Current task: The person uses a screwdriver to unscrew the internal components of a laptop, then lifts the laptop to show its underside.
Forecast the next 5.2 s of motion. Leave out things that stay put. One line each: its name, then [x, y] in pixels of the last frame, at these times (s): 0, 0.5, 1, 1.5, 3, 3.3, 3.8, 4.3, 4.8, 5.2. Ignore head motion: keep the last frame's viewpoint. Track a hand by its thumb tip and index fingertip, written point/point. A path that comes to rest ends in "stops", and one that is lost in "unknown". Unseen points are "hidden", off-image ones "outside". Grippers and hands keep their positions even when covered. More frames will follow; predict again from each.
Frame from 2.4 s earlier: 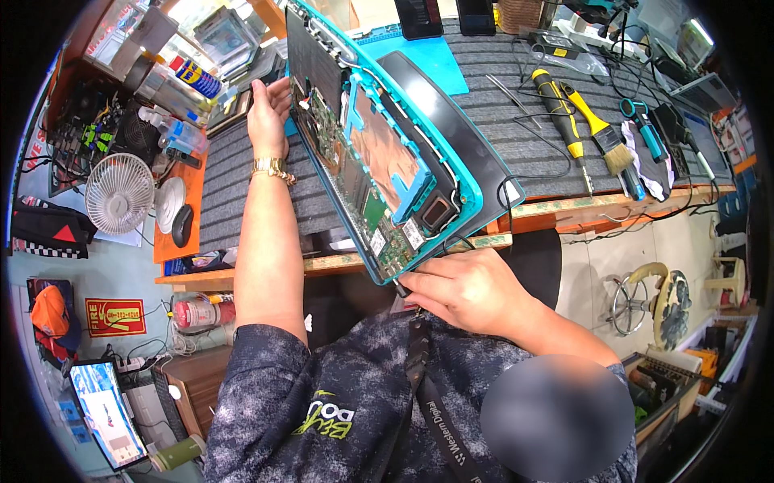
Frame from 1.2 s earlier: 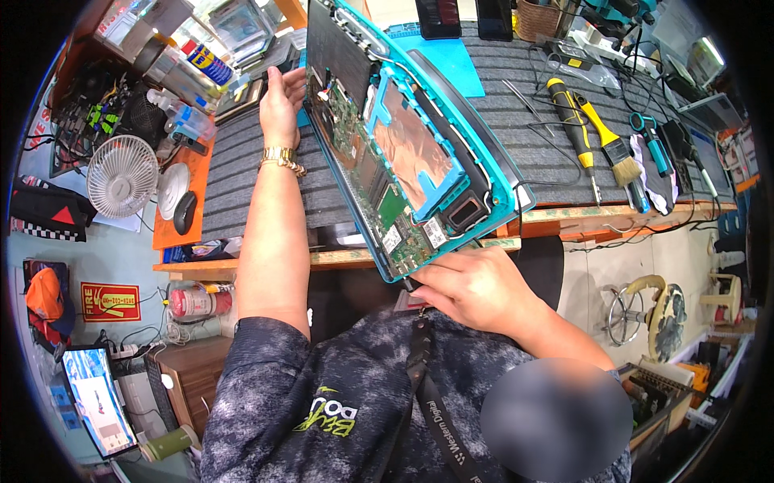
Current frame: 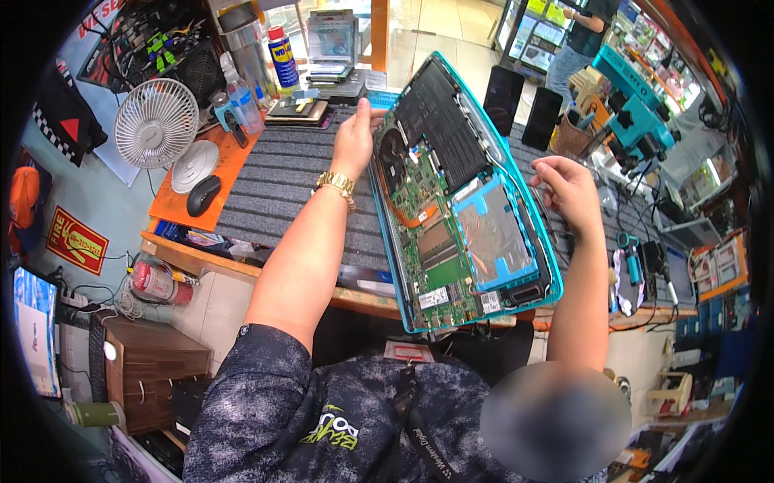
small dark vape pen: [237, 132] [237, 132] [237, 132] [227, 128] [470, 445] [474, 440] [468, 440] [465, 439] [463, 438] [463, 431]
left hand: [365, 102]/[388, 116] [364, 101]/[386, 116] [237, 119]/[219, 127] [240, 126]/[237, 134] [477, 478]/[527, 450] [487, 471]/[528, 443] [487, 461]/[516, 434] [481, 462]/[514, 430] [484, 455]/[515, 428] [465, 463]/[521, 417]
right hand: [542, 169]/[536, 170] [510, 177]/[512, 182] [509, 171]/[512, 179] [509, 172]/[512, 179] [504, 167]/[506, 173] stops

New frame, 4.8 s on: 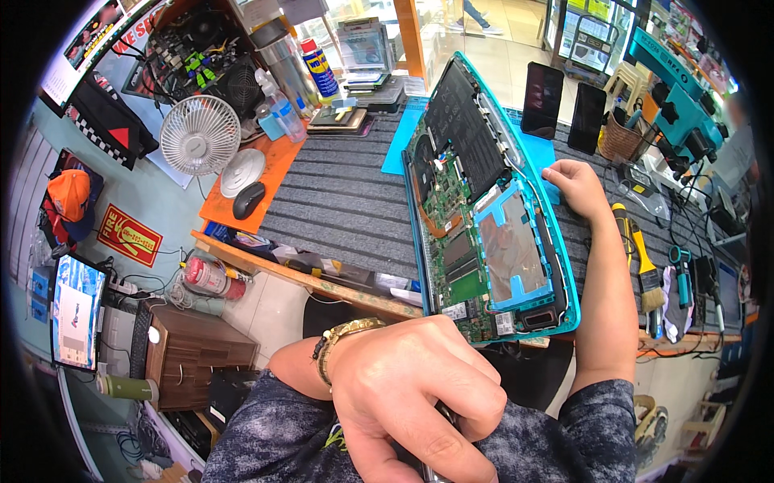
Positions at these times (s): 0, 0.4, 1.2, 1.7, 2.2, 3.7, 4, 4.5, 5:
small dark vape pen: [433, 466] [436, 460] [269, 138] [271, 141] [261, 137] [274, 142] stops
black smartphone: [542, 100] [542, 100] [542, 100] [542, 100] [542, 100] [542, 100] [542, 100] [541, 86] [557, 126]
left hand: outside/[479, 472] outside/[488, 463] [278, 132]/[278, 136] [283, 136]/[280, 139] [277, 126]/[258, 127] [396, 118]/[423, 107] [399, 120]/[424, 108] [405, 120]/[425, 109] [407, 118]/[426, 108]
right hand: [547, 172]/[551, 179] [548, 172]/[551, 179] [548, 172]/[551, 180] [548, 173]/[551, 180] [549, 173]/[551, 179] [548, 175]/[550, 180] [551, 151]/[562, 144] [526, 107]/[568, 100] [567, 105]/[565, 109]

